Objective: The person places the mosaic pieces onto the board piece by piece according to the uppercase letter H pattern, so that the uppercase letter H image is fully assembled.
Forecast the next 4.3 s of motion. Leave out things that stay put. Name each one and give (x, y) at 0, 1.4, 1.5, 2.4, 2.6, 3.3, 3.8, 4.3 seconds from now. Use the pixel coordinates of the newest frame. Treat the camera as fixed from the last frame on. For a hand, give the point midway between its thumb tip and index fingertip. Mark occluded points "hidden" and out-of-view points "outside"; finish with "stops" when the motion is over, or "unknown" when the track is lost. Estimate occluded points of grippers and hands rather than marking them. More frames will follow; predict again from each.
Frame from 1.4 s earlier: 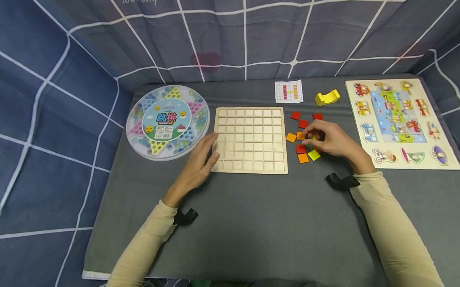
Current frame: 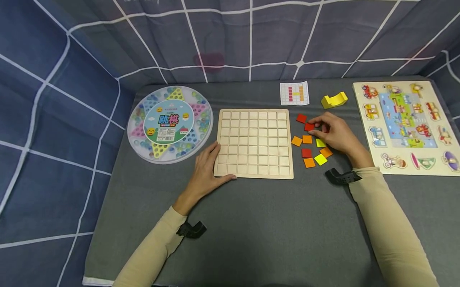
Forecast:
red square mosaic tile: (309, 127) (309, 127) (309, 127) (309, 128) (307, 127) (264, 124) (244, 122) (244, 122)
right hand: (310, 127) (310, 128) (310, 128) (310, 127) (308, 127) (264, 123) (244, 122) (242, 123)

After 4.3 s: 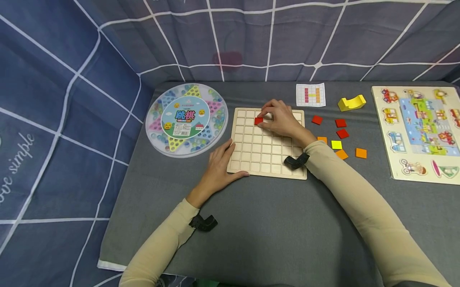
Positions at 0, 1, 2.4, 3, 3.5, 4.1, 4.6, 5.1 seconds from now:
right hand: (257, 121) (258, 122) (257, 122) (259, 121) (287, 118) (315, 118) (316, 118) (312, 120)

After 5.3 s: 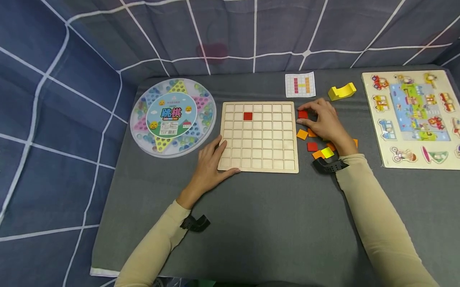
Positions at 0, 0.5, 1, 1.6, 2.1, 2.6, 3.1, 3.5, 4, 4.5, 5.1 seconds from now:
red square mosaic tile: (303, 115) (303, 116) (302, 117) (302, 116) (302, 116) (297, 116) (259, 120) (248, 123) stops
right hand: (299, 114) (300, 115) (301, 116) (301, 116) (300, 115) (295, 115) (256, 121) (244, 124) stops

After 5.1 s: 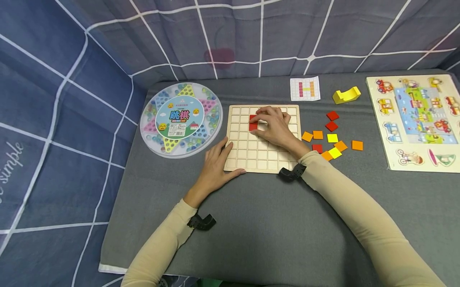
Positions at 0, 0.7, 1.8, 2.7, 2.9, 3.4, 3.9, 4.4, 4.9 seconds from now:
right hand: (249, 127) (250, 127) (330, 113) (326, 116) stops

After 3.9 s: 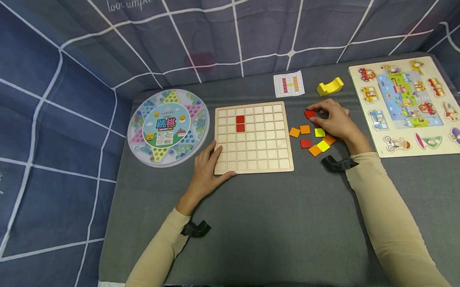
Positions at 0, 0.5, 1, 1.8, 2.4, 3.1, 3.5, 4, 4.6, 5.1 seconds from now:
red square mosaic tile: (310, 114) (309, 114) (310, 113) (310, 114) (303, 115) (260, 128) (240, 133) (240, 136) stops
right hand: (309, 112) (309, 112) (310, 112) (310, 113) (302, 114) (259, 129) (238, 135) stops

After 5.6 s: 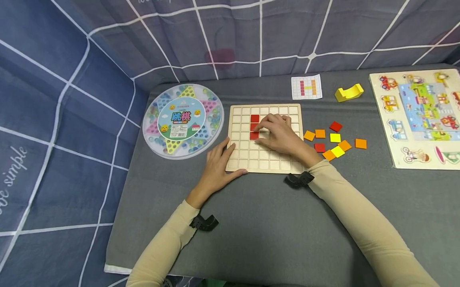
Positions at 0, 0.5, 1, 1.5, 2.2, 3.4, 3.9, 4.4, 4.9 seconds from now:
red square mosaic tile: (320, 147) (320, 147) (320, 147) (319, 147) (318, 142) (319, 136) (318, 136) (313, 138) (279, 142)
right hand: (253, 137) (287, 135) (315, 141) (319, 148) (318, 143) (319, 139) (317, 139) (313, 140) (277, 143)

